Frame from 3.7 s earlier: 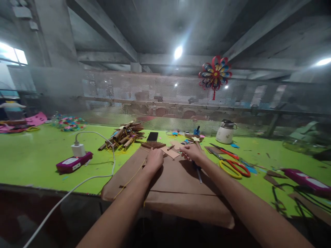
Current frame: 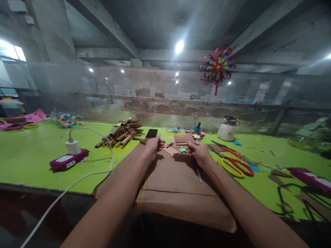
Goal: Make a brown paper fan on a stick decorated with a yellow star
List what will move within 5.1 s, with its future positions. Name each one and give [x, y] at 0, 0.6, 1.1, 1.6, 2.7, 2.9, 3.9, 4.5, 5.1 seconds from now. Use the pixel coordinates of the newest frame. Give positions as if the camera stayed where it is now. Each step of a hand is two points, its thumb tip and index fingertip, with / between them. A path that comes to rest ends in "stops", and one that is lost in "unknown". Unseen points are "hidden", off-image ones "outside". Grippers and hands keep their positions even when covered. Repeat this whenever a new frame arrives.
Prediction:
pleated brown paper piece: [183, 140] [185, 138] [187, 136] [191, 133] hidden hidden [177, 143] stops
left hand: [161, 134]/[163, 141] [168, 142]/[167, 146] unknown
right hand: [187, 142]/[189, 146] [188, 140]/[189, 144] [190, 139]/[192, 143] [194, 135]/[195, 139] unknown

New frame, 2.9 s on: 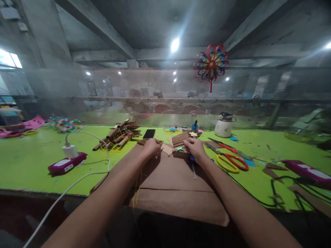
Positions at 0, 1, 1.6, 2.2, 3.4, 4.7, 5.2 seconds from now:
pleated brown paper piece: hidden [172, 143] [172, 143] [171, 144] hidden [171, 134] [176, 141]
scissors with yellow and red handles: [224, 158] [224, 158] [224, 158] [224, 158] [226, 153] hidden [193, 137]
left hand: [160, 151]/[160, 148] [169, 137]/[172, 138] [167, 139]/[171, 138] [167, 140]/[171, 141] unknown

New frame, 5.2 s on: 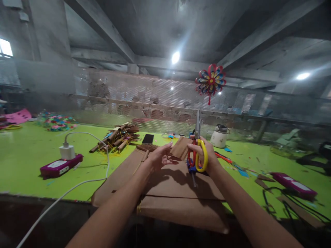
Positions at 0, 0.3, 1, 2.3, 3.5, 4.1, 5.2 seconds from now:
pleated brown paper piece: [181, 148] [187, 173] [183, 148] [175, 152] [165, 133] stops
scissors with yellow and red handles: [199, 145] [192, 151] [201, 154] [192, 150] [176, 162] stops
left hand: [173, 143]/[180, 149] [182, 159]/[183, 158] [177, 148]/[173, 149] [174, 148]/[175, 146] [159, 134]/[162, 134] stops
right hand: [189, 145]/[191, 137] [186, 160]/[184, 154] [193, 153]/[194, 147] [184, 151]/[187, 144] [167, 156]/[168, 153] [168, 156]/[168, 154] [168, 157]/[167, 157]

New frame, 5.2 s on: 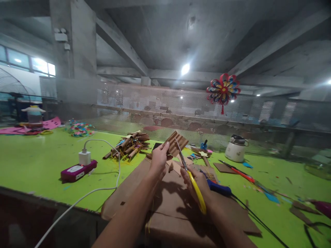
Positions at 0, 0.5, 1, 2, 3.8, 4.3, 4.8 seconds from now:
pleated brown paper piece: [176, 143] [176, 143] [178, 147] [182, 150] [179, 151] [179, 152] [178, 154]
scissors with yellow and red handles: [190, 176] [190, 176] [191, 176] [194, 177] [195, 173] [221, 156] hidden
left hand: [171, 142]/[172, 143] [171, 142]/[172, 145] [174, 145]/[175, 147] [177, 149]/[179, 151] [178, 151]/[180, 153] [181, 155]/[180, 156] [182, 156]/[180, 155]

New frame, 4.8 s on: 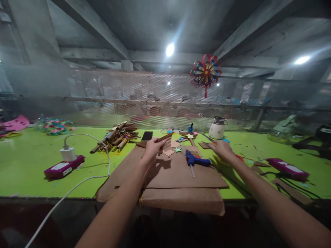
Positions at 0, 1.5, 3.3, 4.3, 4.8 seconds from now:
pleated brown paper piece: [163, 139] [173, 145] [173, 147] [174, 147] [177, 146]
left hand: [167, 141]/[166, 140] [173, 146]/[174, 149] [180, 151]/[182, 153] unknown

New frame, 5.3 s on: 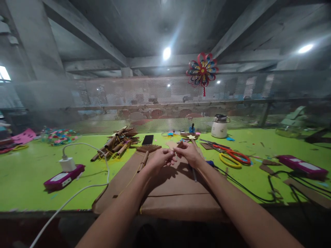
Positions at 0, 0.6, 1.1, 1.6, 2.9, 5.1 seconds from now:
brown paper fan on a stick: [146, 154] [146, 154] [146, 154] [146, 154] [146, 154] [150, 135]
blue hot glue gun: [207, 164] [207, 164] [207, 164] [207, 164] [207, 164] [195, 162]
left hand: [176, 152]/[176, 157] [173, 155]/[175, 157] [172, 154]/[170, 156] [172, 156]/[172, 157] [172, 153]/[171, 154] [155, 145]/[153, 145]
right hand: [174, 149]/[178, 151] [171, 152]/[174, 154] [171, 153]/[171, 157] [172, 149]/[173, 154] [171, 151]/[170, 155] [203, 164]/[199, 161]

